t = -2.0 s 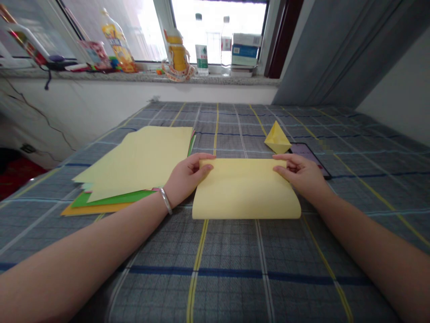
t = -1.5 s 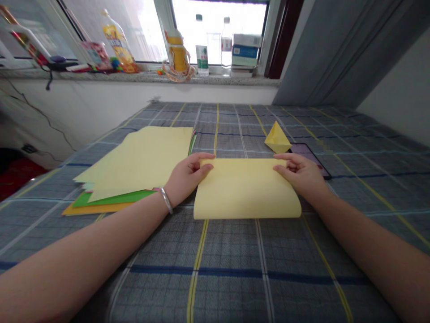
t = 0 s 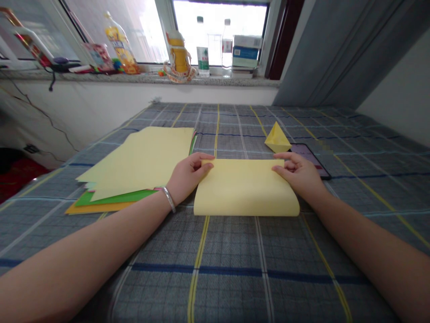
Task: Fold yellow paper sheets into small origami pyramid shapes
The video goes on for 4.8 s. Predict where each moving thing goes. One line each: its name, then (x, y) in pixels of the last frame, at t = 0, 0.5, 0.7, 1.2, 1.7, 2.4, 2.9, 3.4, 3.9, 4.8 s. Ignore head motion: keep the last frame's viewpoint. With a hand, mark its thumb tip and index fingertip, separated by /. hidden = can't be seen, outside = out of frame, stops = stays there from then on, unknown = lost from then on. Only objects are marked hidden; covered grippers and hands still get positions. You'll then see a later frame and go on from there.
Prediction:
pale yellow paper sheet: (246, 187) (248, 180) (247, 176) (246, 175) (247, 176) (247, 176) (247, 177) stops
left hand: (213, 166)/(213, 161) (217, 161)/(217, 158) (218, 157)/(219, 156) (218, 160)/(219, 158) (217, 161)/(219, 160) (217, 161)/(219, 161) (224, 165)/(232, 165) (240, 178)/(237, 169) (247, 188)/(242, 168) (251, 197)/(248, 170)
right hand: (273, 168)/(272, 159) (271, 163)/(270, 158) (268, 163)/(266, 158) (266, 163)/(262, 158) (265, 163)/(263, 161) (265, 163)/(265, 161) (265, 163)/(264, 161) (266, 162)/(264, 160) (265, 162)/(264, 160) (265, 177)/(258, 167)

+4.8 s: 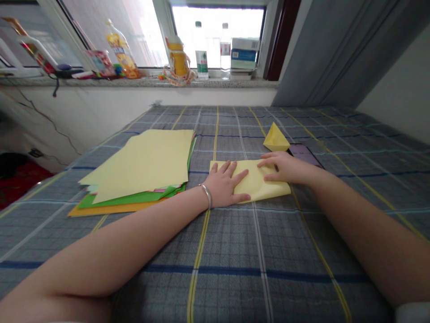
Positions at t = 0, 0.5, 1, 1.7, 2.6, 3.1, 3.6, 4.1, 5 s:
pale yellow paper sheet: (247, 181) (246, 182) (245, 182) (246, 183) (245, 182) (245, 181) (244, 175) (244, 172) (241, 169)
right hand: (265, 178)/(257, 167) (248, 201)/(241, 172) (252, 204)/(245, 168) (267, 204)/(259, 171) (282, 202)/(267, 172) (279, 204)/(263, 176) (258, 204)/(246, 192) (252, 190)/(254, 193) (250, 187)/(253, 191)

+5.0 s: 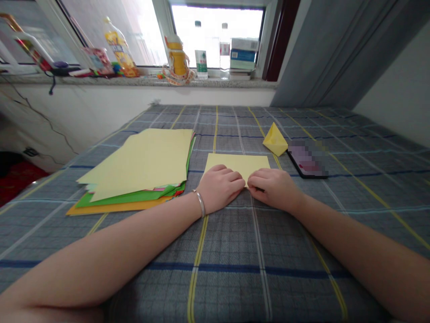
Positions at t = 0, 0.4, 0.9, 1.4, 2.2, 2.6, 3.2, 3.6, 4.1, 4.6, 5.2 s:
pale yellow paper sheet: (241, 168) (238, 166) (237, 166) (235, 167) (231, 163) (241, 167) (243, 167) (243, 169) (245, 170) (244, 172) (244, 173)
left hand: (244, 187)/(239, 188) (240, 184)/(235, 185) (236, 183)/(233, 185) (234, 183)/(232, 184) (244, 185)/(237, 184) (240, 183)/(233, 183) (227, 184)/(223, 184) (211, 186)/(208, 188) (222, 191)/(224, 177) (220, 189)/(223, 174) (221, 189)/(218, 174)
right hand: (249, 186)/(252, 190) (263, 180)/(262, 183) (277, 176)/(276, 178) (259, 184)/(260, 184) (254, 184)/(253, 187) (265, 178)/(265, 182) (273, 177)/(271, 178) (274, 180)/(271, 180) (282, 180)/(268, 174) (275, 175)/(270, 177) (276, 176)/(269, 178)

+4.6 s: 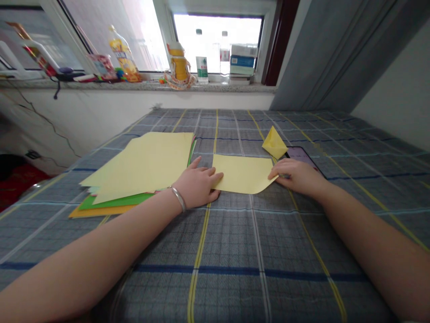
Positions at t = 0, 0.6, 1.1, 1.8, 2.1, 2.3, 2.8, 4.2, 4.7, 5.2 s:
pale yellow paper sheet: (244, 175) (244, 176) (247, 178) (250, 183) (249, 184) (249, 184) (248, 184) (248, 180) (248, 181) (244, 184)
left hand: (220, 192)/(223, 177) (221, 191)/(218, 177) (223, 174)/(226, 167) (240, 185)/(239, 179) (236, 180)/(233, 170) (235, 178)/(235, 168) (239, 178)/(236, 169) (227, 168)/(227, 161) (226, 167)/(227, 161) (221, 170)/(225, 170)
right hand: (274, 177)/(269, 180) (275, 179)/(269, 181) (266, 177)/(264, 178) (261, 172)/(263, 175) (260, 172)/(263, 174) (259, 173)/(263, 173) (257, 172)/(260, 171) (261, 170)/(262, 161) (262, 169)/(259, 164) (257, 174)/(253, 171)

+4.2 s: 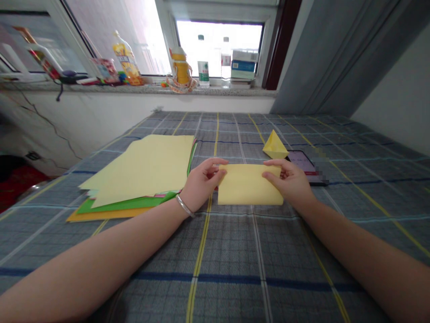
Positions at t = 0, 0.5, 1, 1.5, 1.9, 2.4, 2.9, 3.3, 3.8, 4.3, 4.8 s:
pale yellow paper sheet: (249, 184) (249, 185) (245, 188) (245, 189) (245, 191) stops
left hand: (227, 172)/(227, 165) (226, 171)/(227, 165) (222, 174)/(225, 173) (221, 178)/(227, 178) (223, 181)/(229, 184) (237, 191)/(230, 188) (245, 202)/(238, 180) (241, 210)/(237, 180) (224, 212)/(227, 180) (222, 212)/(223, 178) (220, 209)/(217, 181)
right hand: (262, 174)/(262, 165) (263, 173)/(260, 168) (258, 178)/(254, 174) (257, 179)/(252, 179) (254, 180)/(247, 182) (243, 197)/(246, 184) (243, 205)/(246, 182) (249, 210)/(247, 178) (259, 211)/(250, 177) (264, 212)/(255, 176) (264, 211)/(255, 177)

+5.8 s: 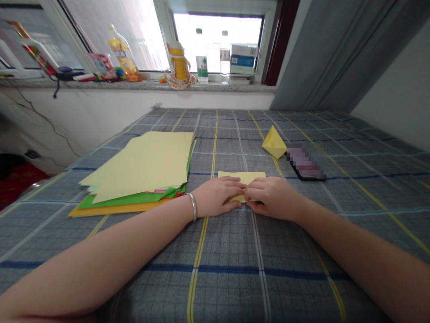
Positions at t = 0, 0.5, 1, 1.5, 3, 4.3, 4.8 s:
pale yellow paper sheet: (243, 183) (243, 179) (241, 178) (237, 170) (241, 174) (251, 176) (253, 173)
left hand: (241, 204)/(247, 197) (244, 196)/(238, 197) (238, 187)/(234, 188) (229, 178)/(227, 179) (230, 185)/(227, 185) (228, 186)/(224, 178) (226, 178)/(227, 180)
right hand: (249, 202)/(249, 202) (249, 193)/(249, 197) (257, 186)/(256, 189) (267, 178)/(266, 178) (260, 184)/(262, 188) (265, 177)/(261, 157) (278, 165)/(273, 166)

